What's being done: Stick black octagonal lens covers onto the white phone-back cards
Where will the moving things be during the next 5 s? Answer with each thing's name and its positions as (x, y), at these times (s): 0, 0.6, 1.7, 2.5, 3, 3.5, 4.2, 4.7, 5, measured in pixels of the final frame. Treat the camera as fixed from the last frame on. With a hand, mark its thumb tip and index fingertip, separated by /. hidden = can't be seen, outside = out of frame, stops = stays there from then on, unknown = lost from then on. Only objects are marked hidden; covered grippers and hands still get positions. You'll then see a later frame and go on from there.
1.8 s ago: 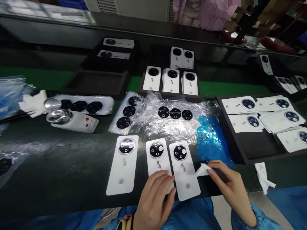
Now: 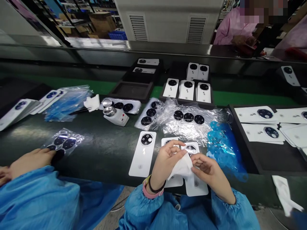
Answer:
white cleaning wipe: (183, 168) (181, 170) (179, 172) (167, 181) (148, 173) (135, 165) (86, 108) (81, 108) (82, 106)
left hand: (190, 150)/(185, 147) (180, 147)/(179, 144) (176, 165)/(177, 165) (160, 175)/(166, 178) (141, 172)/(145, 167) (123, 166)/(128, 159) (113, 163)/(120, 155) unknown
right hand: (187, 168)/(187, 164) (188, 176)/(186, 177) (177, 175)/(172, 162) (156, 178)/(167, 178) unknown

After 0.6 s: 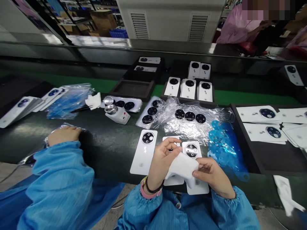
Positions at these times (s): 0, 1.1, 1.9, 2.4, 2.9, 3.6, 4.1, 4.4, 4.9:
white cleaning wipe: (183, 169) (181, 170) (169, 179) (150, 171) (137, 163) (88, 106) (83, 105) (84, 104) (88, 104)
left hand: (182, 145)/(180, 143) (177, 164)/(178, 164) (162, 173)/(168, 176) (143, 169)/(147, 165) (125, 164)/(130, 157) (115, 160)/(121, 153) unknown
right hand: (190, 175)/(187, 175) (179, 174)/(174, 160) (158, 176)/(169, 176) unknown

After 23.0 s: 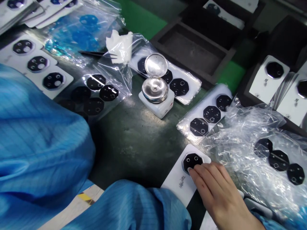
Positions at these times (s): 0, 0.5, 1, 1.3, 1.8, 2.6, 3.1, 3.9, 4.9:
black octagonal lens cover: (295, 174) (295, 174) (295, 174) (296, 173) outside outside (289, 221) (271, 222) hidden

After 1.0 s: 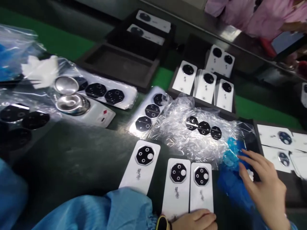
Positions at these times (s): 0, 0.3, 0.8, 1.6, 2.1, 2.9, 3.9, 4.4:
black octagonal lens cover: (216, 133) (216, 133) (224, 136) (219, 180) (217, 166) (212, 173) hidden hidden
left hand: outside/(215, 226) outside outside (234, 196)/(223, 202) (209, 200)/(213, 195) (203, 197)/(206, 190) unknown
right hand: (239, 160)/(234, 155) (217, 136)/(222, 127) (227, 144)/(235, 129) (249, 189)/(243, 186) (234, 164)/(229, 164) (219, 160)/(215, 164) unknown

